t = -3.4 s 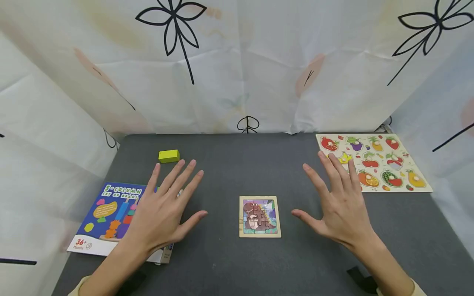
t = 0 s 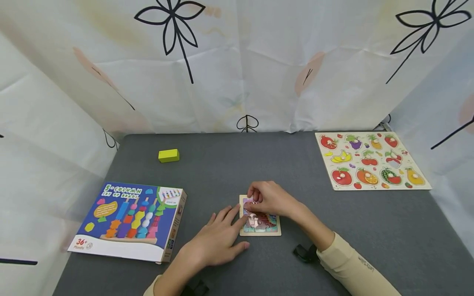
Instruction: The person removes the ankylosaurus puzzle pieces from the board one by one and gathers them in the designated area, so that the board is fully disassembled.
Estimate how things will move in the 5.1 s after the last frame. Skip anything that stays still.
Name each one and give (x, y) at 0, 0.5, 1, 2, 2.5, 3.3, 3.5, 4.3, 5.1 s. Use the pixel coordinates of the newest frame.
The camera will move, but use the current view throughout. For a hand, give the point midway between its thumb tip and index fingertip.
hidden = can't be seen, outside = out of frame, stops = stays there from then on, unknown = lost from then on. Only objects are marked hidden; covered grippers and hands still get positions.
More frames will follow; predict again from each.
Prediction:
purple and brown corner puzzle piece: (247, 203) (247, 203) (247, 203) (248, 203) (248, 202) (249, 204) (251, 204) (282, 192) (288, 190)
right hand: (247, 204) (247, 205) (247, 206) (247, 205) (247, 204) (249, 205) (251, 204) (285, 191) (290, 189)

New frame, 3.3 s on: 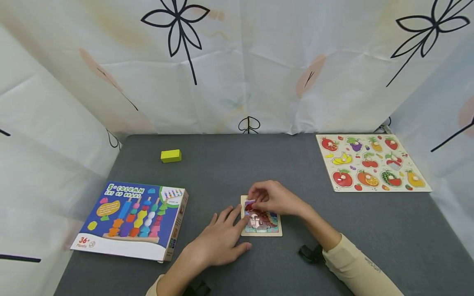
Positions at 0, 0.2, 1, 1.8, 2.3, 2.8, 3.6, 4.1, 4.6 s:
purple and brown corner puzzle piece: (250, 204) (252, 204) (283, 192) (289, 191) stops
right hand: (250, 205) (253, 205) (286, 192) (292, 190) (284, 192) (262, 204) (253, 207) stops

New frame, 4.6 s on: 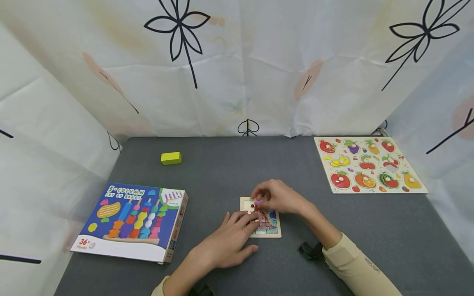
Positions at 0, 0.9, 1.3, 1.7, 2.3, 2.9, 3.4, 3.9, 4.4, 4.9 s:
purple and brown edge puzzle piece: (258, 204) (262, 203) (275, 201) (291, 194) (305, 192) stops
right hand: (254, 205) (260, 205) (274, 202) (293, 195) (307, 192) (308, 191) (311, 187) (303, 188) (283, 198) (267, 208)

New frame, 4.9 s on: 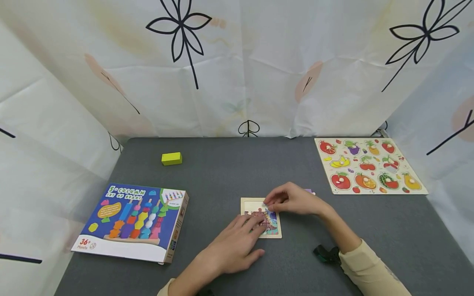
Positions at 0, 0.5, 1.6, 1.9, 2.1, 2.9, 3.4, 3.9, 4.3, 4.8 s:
blue and purple corner puzzle piece: (270, 208) (270, 208) (270, 206) (269, 206) (269, 206) (302, 199) (324, 194) stops
right hand: (268, 208) (267, 212) (268, 207) (267, 208) (267, 207) (303, 199) (325, 194) stops

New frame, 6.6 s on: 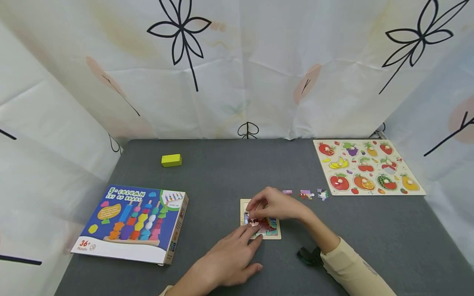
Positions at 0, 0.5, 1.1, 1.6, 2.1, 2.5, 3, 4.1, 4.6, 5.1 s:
dinosaur face puzzle piece: (250, 218) (249, 218) (250, 218) (253, 218) (272, 213) (289, 210) (290, 214) stops
right hand: (248, 217) (246, 218) (247, 218) (252, 217) (272, 212) (288, 210) (289, 213) (294, 211) (284, 212) (265, 213)

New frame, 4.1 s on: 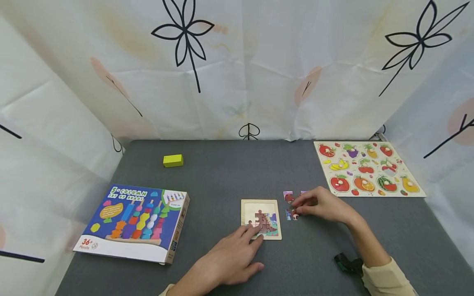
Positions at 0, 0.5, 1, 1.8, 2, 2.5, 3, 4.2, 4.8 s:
brown dinosaur body puzzle piece: (261, 219) (261, 219) (261, 219) (261, 219) (261, 219) (261, 219) (266, 217) (310, 215) (311, 214)
right hand: (295, 211) (285, 212) (266, 214) (260, 216) (260, 216) (259, 216) (265, 214) (311, 211) (311, 211)

